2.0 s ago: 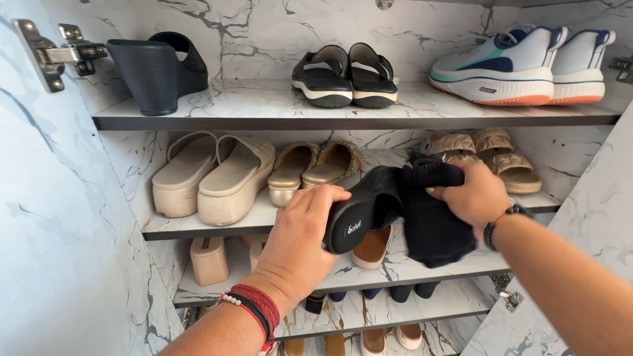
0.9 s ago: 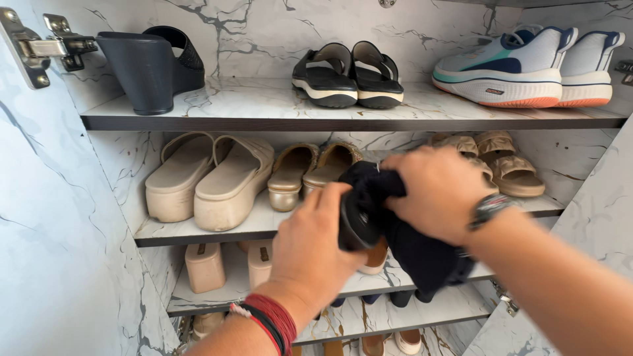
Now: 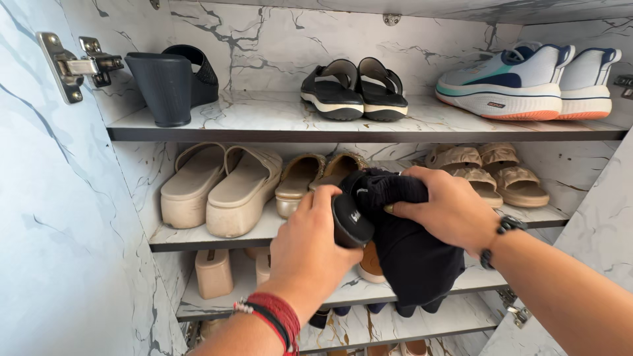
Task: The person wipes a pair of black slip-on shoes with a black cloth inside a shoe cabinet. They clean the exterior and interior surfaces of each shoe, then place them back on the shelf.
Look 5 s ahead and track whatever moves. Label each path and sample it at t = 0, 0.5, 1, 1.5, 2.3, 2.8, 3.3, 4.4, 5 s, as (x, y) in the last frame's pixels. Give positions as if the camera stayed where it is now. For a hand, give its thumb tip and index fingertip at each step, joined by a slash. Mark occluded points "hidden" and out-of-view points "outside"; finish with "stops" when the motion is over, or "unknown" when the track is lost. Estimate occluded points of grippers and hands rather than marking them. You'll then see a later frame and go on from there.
black cloth: (410, 242) (421, 223) (354, 123) (249, 69) (267, 68) (250, 68) (269, 75) (279, 80) (273, 74)
black wedge sandal: (351, 216) (320, 203) (222, 217) (184, 231) (181, 217) (181, 206) (179, 216) (204, 219) (193, 217)
left hand: (359, 251)/(339, 195) (338, 241)/(314, 196) (211, 182)/(158, 120) (209, 191)/(142, 57) (214, 192)/(192, 81) (204, 189)/(199, 109) (211, 194)/(199, 106) (229, 186)/(207, 107) (218, 188)/(195, 111)
right hand: (388, 209)/(398, 187) (431, 168)/(410, 165) (371, 74)/(358, 82) (249, 69)/(235, 19) (268, 71)/(253, 41) (262, 67)/(248, 50) (269, 76)/(258, 51) (280, 79)/(271, 47) (261, 74)/(274, 53)

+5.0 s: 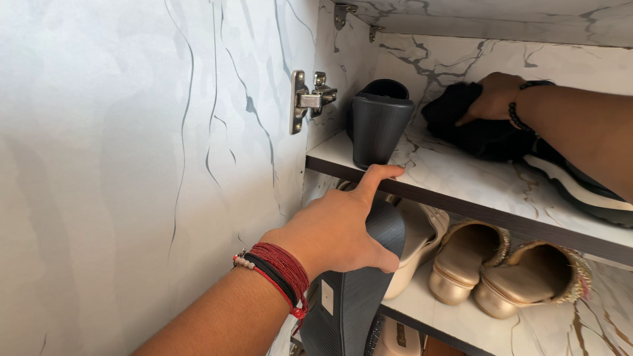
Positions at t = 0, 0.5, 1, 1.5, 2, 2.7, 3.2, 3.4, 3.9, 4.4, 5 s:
black cloth: (473, 126) (479, 149) (520, 184) outside outside outside outside outside outside outside outside
black wedge sandal: (351, 287) (346, 304) (335, 319) (343, 339) outside hidden hidden outside (603, 205) (506, 159) (532, 171)
black wedge sandal: (380, 122) (380, 122) (380, 122) (380, 122) (380, 122) (380, 122) (380, 122) (380, 122) (380, 122) (380, 122) (365, 121)
left hand: (389, 270)/(390, 170) (386, 279)/(397, 167) (377, 277)/(396, 170) (384, 301)/(384, 170) outside/(360, 265) unknown
right hand: (458, 125)/(482, 102) (473, 146)/(447, 112) (524, 191)/(479, 130) outside outside outside outside outside outside outside outside

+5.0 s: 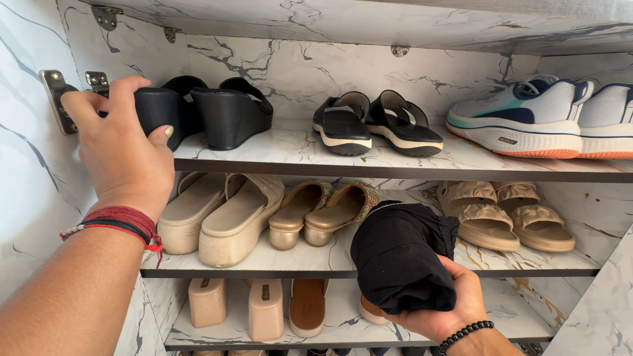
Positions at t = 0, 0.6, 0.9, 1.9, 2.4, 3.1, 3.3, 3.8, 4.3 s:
black cloth: (404, 257) (407, 268) (414, 272) (474, 295) (502, 268) (516, 257) (518, 259) (512, 261) (495, 266)
black wedge sandal: (232, 114) (232, 114) (237, 115) (246, 124) stops
flat black sandal with white sole: (342, 124) (342, 124) (342, 124) (342, 124) (342, 124) (359, 122) (365, 129) (369, 135) (378, 139)
left hand: (166, 136)/(144, 86) (245, 122)/(225, 75) (240, 128)/(228, 89) (500, 258)/(476, 193) (359, 245)/(338, 232) (391, 159)/(364, 139) (387, 160)/(364, 148) (389, 187)/(378, 145) (386, 160)/(373, 152)
right hand: (432, 259)/(406, 253) (436, 269)/(407, 261) (443, 276)/(414, 267) (481, 282)/(448, 269) (537, 264)/(491, 243) (551, 250)/(507, 229) (557, 251)/(509, 230) (547, 253)/(500, 242) (529, 264)/(484, 249)

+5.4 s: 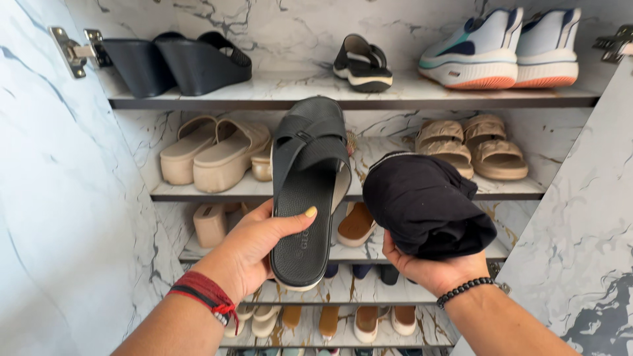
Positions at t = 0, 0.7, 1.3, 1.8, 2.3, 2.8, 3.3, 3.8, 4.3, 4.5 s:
black cloth: (425, 206) (371, 208) (306, 189) (317, 173) (359, 184) (338, 184) (345, 172) (390, 172) (375, 177) (403, 182)
flat black sandal with white sole: (309, 193) (299, 236) (286, 240) (292, 228) (291, 215) (298, 225) (296, 219) (302, 202) (304, 196) (312, 195)
left hand: (311, 210)/(308, 206) (285, 226)/(305, 240) (283, 214)/(292, 226) (279, 209)/(274, 220) (275, 203)/(267, 209) (288, 199)/(281, 209) (288, 192)/(275, 207) (284, 183)/(273, 188) (295, 171)/(274, 188) (298, 168)/(277, 181)
right hand: (447, 208)/(415, 198) (378, 190)/(377, 187) (304, 185)/(306, 162) (311, 180)/(316, 138) (351, 189)/(366, 155) (333, 184)/(342, 154) (344, 174)/(346, 140) (385, 170)/(392, 150) (372, 179)/(379, 156) (402, 181)/(414, 157)

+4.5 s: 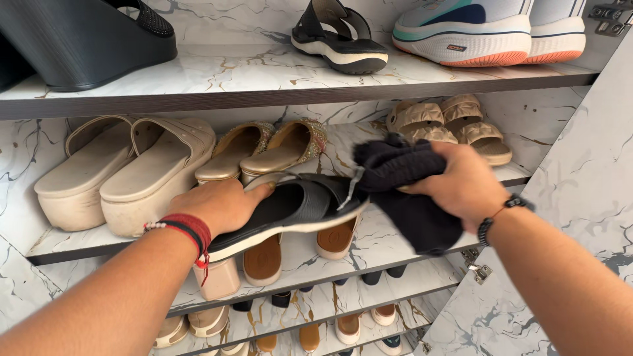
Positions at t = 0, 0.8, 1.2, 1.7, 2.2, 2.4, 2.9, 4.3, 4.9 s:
black cloth: (405, 190) (300, 229) (352, 168) (307, 228) (354, 167) (332, 196) (333, 173) (297, 199) (293, 255)
flat black sandal with white sole: (285, 213) (275, 207) (272, 206) (271, 208) (268, 208) (257, 219) (262, 221) (288, 235) (305, 174)
left hand: (267, 185)/(237, 202) (251, 215)/(244, 195) (261, 177)/(238, 199) (259, 178)/(236, 201) (260, 182)/(236, 204) (258, 179)/(236, 204) (260, 186)/(237, 208) (255, 203)/(306, 218) (279, 204)/(308, 213)
right hand: (406, 190)/(414, 157) (361, 249)/(300, 213) (367, 162)/(351, 128) (359, 260)/(310, 215) (364, 170)/(361, 133) (355, 207)/(342, 160) (350, 179)/(344, 145) (303, 207)/(287, 152) (351, 242)/(282, 232)

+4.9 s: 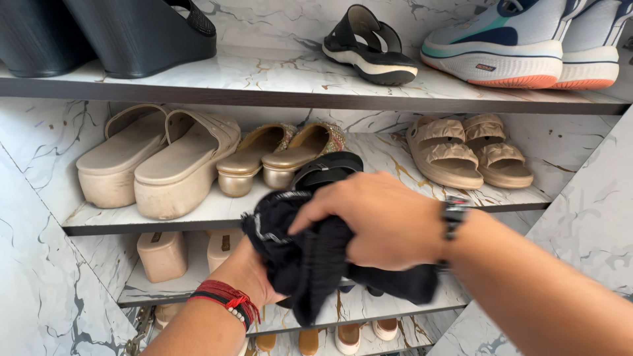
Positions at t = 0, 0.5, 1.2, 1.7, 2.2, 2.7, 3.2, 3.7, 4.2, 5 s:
black cloth: (307, 252) (422, 166) (433, 246) (379, 182) (420, 190) (399, 202) (434, 165) (388, 219) (379, 178) (384, 146)
flat black sandal with white sole: (324, 178) (319, 197) (331, 190) (315, 196) (331, 191) (329, 191) (331, 178) (328, 181) (322, 192) (328, 200)
left hand: (296, 203)/(322, 215) (319, 202)/(307, 186) (306, 209)/(299, 179) (316, 224)/(307, 184) (314, 223)/(306, 190) (313, 226)/(306, 194) (304, 211)/(300, 185) (305, 210)/(304, 182) (304, 211)/(305, 182) (294, 214)/(299, 189)
right hand: (364, 248)/(299, 229) (423, 160)/(416, 134) (438, 241)/(443, 221) (384, 203)/(412, 132) (417, 192)/(433, 156) (408, 216)/(424, 163) (433, 165)/(445, 139) (405, 242)/(399, 182) (420, 202)/(390, 138) (441, 191)/(402, 125)

